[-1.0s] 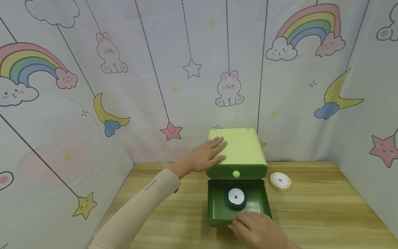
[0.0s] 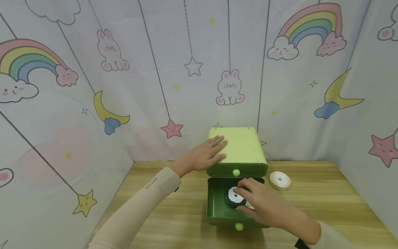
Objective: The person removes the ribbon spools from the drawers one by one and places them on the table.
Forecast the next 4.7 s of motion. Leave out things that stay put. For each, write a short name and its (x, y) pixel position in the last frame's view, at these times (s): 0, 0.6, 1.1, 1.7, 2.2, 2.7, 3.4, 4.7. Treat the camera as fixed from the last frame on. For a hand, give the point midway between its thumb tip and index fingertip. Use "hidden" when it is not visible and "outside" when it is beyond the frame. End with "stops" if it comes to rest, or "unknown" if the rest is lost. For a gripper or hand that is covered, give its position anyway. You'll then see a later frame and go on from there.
dark green ribbon spool: (236, 196) (236, 196) (235, 197) (235, 198) (236, 198) (237, 200) (241, 200) (275, 186)
right hand: (232, 200) (230, 200) (227, 198) (226, 198) (227, 199) (228, 201) (229, 200) (263, 185)

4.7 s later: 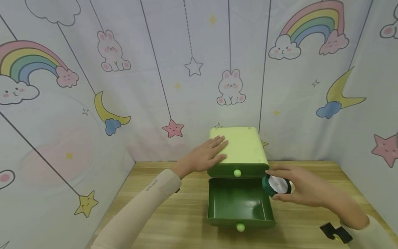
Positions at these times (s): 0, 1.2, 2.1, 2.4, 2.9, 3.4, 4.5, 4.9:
dark green ribbon spool: (277, 185) (302, 170) (303, 178) (305, 180) (305, 179) (309, 179) stops
right hand: (264, 185) (290, 169) (294, 176) (296, 177) (294, 178) (284, 172) (243, 217) (233, 229)

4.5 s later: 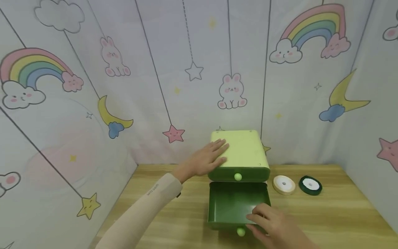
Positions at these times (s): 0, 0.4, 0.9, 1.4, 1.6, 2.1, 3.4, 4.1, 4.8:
green drawer with round knob: (241, 207) (241, 207) (241, 206) (241, 206) (241, 207) (242, 205) (239, 198) (239, 194) (239, 188)
right hand: (242, 222) (231, 235) (229, 243) (229, 241) (229, 239) (233, 226) (233, 209) (231, 196) (231, 190)

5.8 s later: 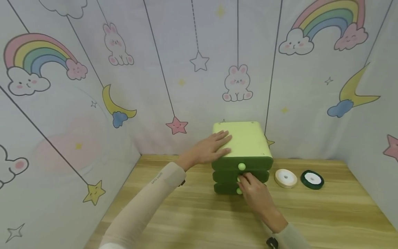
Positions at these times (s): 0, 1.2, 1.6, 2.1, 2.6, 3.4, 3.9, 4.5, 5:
green drawer with round knob: (239, 189) (239, 189) (239, 190) (239, 189) (239, 190) (240, 192) (241, 198) (241, 203) (243, 208)
right hand: (233, 178) (235, 191) (237, 194) (237, 193) (235, 193) (235, 195) (236, 204) (237, 220) (234, 236)

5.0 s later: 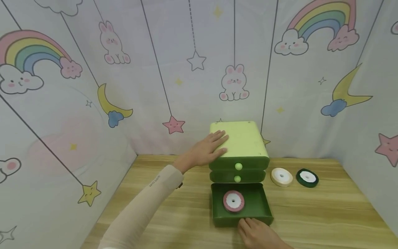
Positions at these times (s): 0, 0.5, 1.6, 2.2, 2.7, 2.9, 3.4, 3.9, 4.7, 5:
pink ribbon spool: (234, 201) (234, 201) (234, 201) (232, 203) (231, 203) (231, 203) (231, 203) (232, 205) (242, 204) (249, 202)
right hand: (233, 233) (233, 240) (231, 205) (227, 204) (226, 206) (226, 206) (226, 206) (227, 206) (233, 204) (240, 203)

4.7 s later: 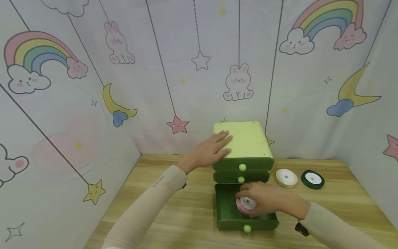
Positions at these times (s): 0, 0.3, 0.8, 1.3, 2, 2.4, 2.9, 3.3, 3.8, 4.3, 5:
pink ribbon spool: (247, 204) (254, 202) (271, 197) (296, 199) (306, 200) stops
right hand: (238, 204) (244, 203) (260, 197) (284, 197) (294, 197) (295, 199) (294, 200) (288, 196) (269, 200) (251, 216) (238, 237)

